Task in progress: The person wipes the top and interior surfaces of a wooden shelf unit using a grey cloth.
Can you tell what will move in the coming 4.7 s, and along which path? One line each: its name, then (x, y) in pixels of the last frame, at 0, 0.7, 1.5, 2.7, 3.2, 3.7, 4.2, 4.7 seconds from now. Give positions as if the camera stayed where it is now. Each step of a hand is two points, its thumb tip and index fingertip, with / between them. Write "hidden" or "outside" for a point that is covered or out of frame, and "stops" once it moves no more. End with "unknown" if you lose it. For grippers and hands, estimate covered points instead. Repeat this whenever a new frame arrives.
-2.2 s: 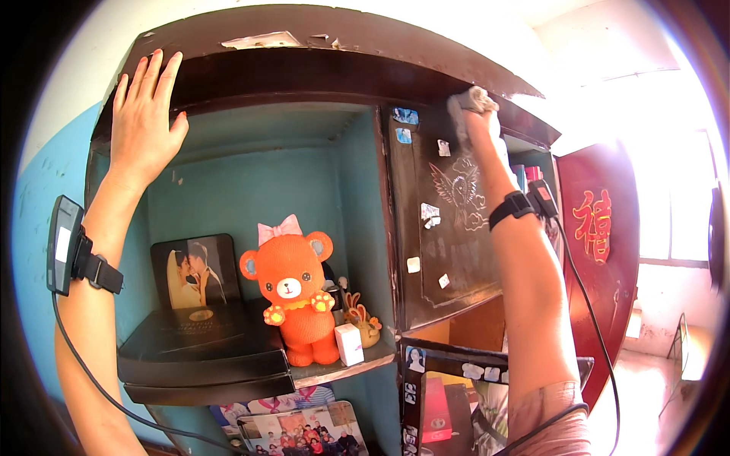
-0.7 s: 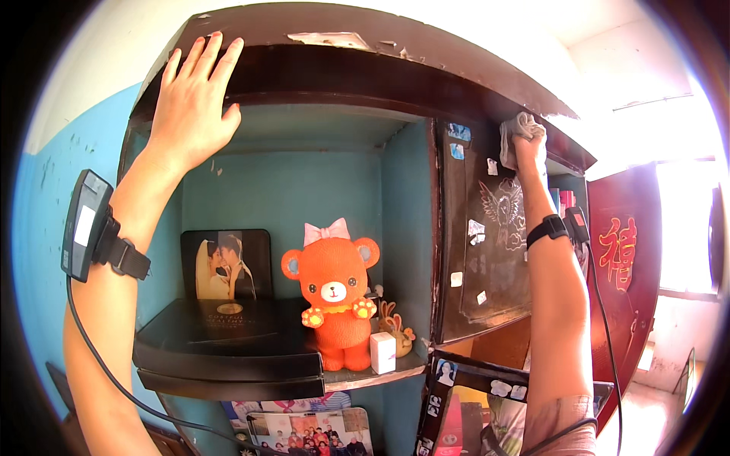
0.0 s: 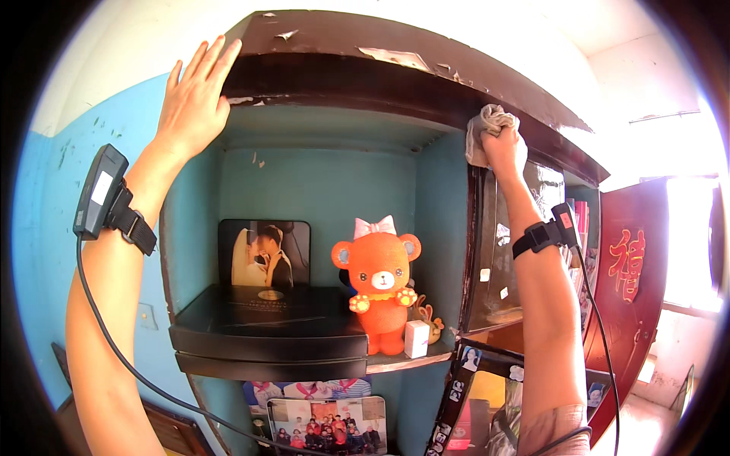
grey cloth: (488, 125) (332, 115) (458, 113) (497, 118) (470, 113) (510, 121) (370, 94) (427, 101)
right hand: (482, 129)/(499, 121) (338, 118)/(354, 99) (448, 113)/(468, 109) (489, 113)/(509, 113) (465, 103)/(486, 107) (501, 120)/(513, 118) (361, 90)/(399, 90) (411, 93)/(435, 95)

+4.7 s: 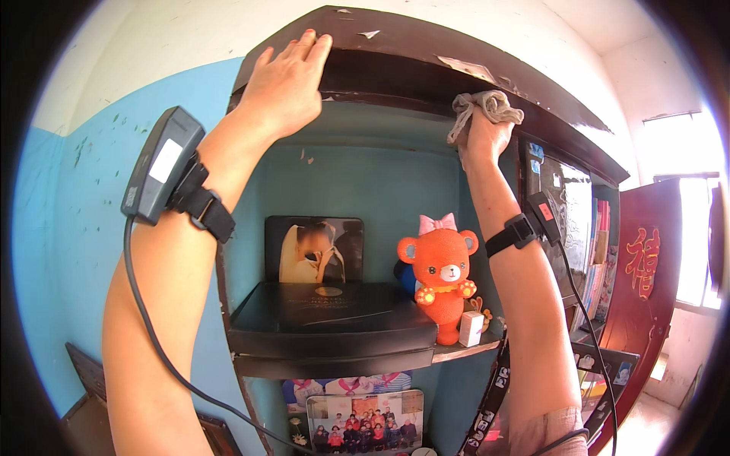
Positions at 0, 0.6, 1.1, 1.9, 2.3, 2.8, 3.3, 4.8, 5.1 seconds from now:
grey cloth: (484, 109) (487, 109) (324, 87) (449, 84) (455, 96) (440, 93) (314, 81) (251, 94) (307, 89)
left hand: (299, 85)/(323, 38) (244, 178)/(221, 141) (260, 181)/(227, 147) (258, 185)/(228, 146) (250, 188)/(221, 149) (259, 187)/(226, 147) (270, 186)/(235, 145) stops
right hand: (471, 101)/(489, 103) (457, 99)/(480, 103) (313, 89)/(348, 80) (440, 77)/(456, 74) (451, 86)/(465, 86) (425, 88)/(451, 80) (301, 79)/(328, 65) (259, 97)/(267, 81) (305, 87)/(321, 79)

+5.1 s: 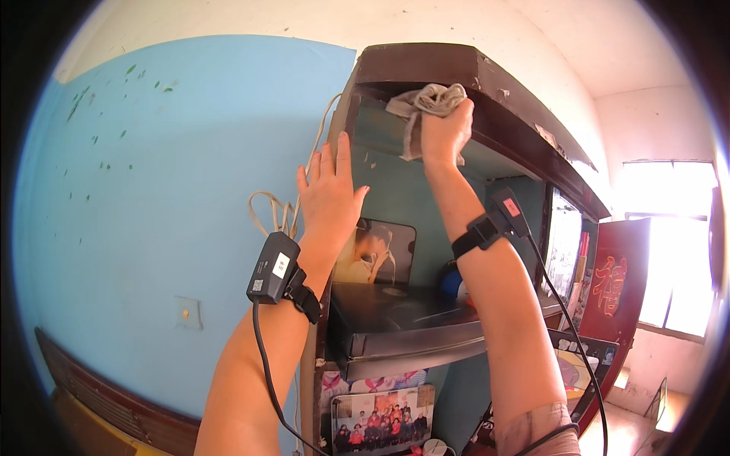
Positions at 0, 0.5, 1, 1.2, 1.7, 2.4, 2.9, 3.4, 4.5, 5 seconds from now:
grey cloth: (424, 105) (419, 102) (407, 99) (377, 90) (467, 189) (476, 217) (579, 152) (595, 169) (550, 110) (584, 154)
left hand: (359, 188)/(339, 137) (360, 189)/(341, 137) (357, 189)/(340, 138) (351, 188)/(336, 137) (361, 174)/(353, 130) (474, 218)/(463, 206) (369, 173)/(386, 121) (273, 189)/(266, 147) (473, 120)/(496, 89) unknown
right hand: (423, 103)/(441, 102) (423, 106)/(439, 101) (412, 108)/(425, 96) (376, 95)/(393, 85) (473, 193)/(476, 168) (482, 225)/(486, 195) (579, 153)/(596, 150) (594, 164)/(605, 168) (551, 122)/(562, 104) (578, 157)/(590, 149)

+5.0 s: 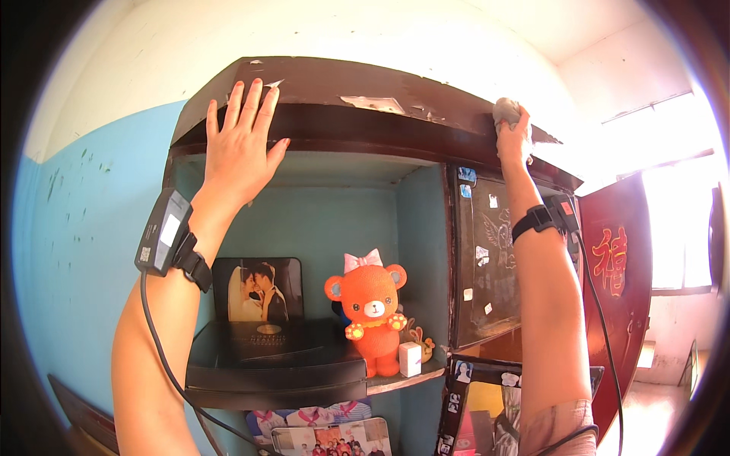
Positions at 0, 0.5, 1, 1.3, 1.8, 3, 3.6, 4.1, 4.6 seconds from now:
grey cloth: (505, 112) (452, 87) (415, 80) (451, 57) (356, 60) (298, 80) (349, 65) (271, 70) (244, 85)
right hand: (498, 118)/(513, 103) (449, 96)/(464, 78) (420, 86)/(437, 67) (443, 63)/(463, 50) (361, 69)/(362, 42) (312, 90)/(320, 71) (351, 60)/(366, 49) (288, 61)/(269, 52) (255, 78)/(245, 73)

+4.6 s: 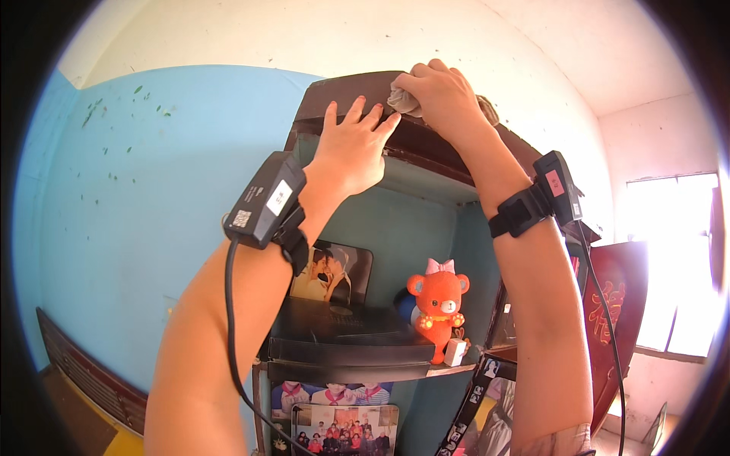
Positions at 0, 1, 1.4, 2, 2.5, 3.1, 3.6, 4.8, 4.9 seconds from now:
grey cloth: (405, 99) (468, 139) (421, 127) (408, 89) (348, 86) (349, 76) (377, 74) (262, 226) (270, 194)
left hand: (369, 152)/(389, 114) (306, 238)/(310, 208) (305, 242)/(307, 212) (300, 239)/(308, 212) (301, 237)/(309, 221) (307, 243)/(313, 224) (306, 242)/(310, 226) (212, 285)/(212, 281) (206, 310)/(205, 306)
right hand: (417, 98)/(410, 90) (475, 145)/(471, 121) (435, 133)/(430, 108) (416, 89)/(416, 68) (354, 89)/(351, 77) (357, 80)/(356, 65) (379, 78)/(376, 60) (276, 221)/(259, 205) (276, 196)/(267, 177)

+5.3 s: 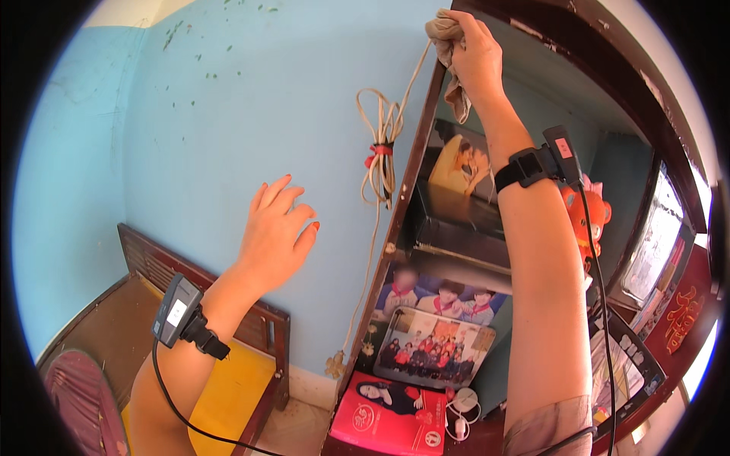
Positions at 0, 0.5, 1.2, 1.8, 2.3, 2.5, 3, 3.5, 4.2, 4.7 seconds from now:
grey cloth: (446, 43) (411, 133) (459, 166) (503, 217) (414, 184) (504, 182) (531, 221) (532, 253) (524, 234) (486, 204)
left hand: (310, 225)/(310, 217) (373, 250)/(372, 239) (371, 259)/(371, 243) (429, 260)/(406, 236) (409, 252)/(397, 227) (417, 257)/(416, 207) (419, 259)/(437, 212) (419, 259)/(436, 213) (427, 260)/(441, 214) (426, 264)/(440, 216)
right hand: (456, 38)/(446, 15) (425, 137)/(410, 114) (465, 147)/(458, 128) (507, 214)/(503, 195) (424, 180)/(426, 148) (511, 169)/(515, 143) (535, 214)/(539, 193) (518, 223)/(522, 213) (514, 223)/(522, 218) (499, 219)/(487, 197)

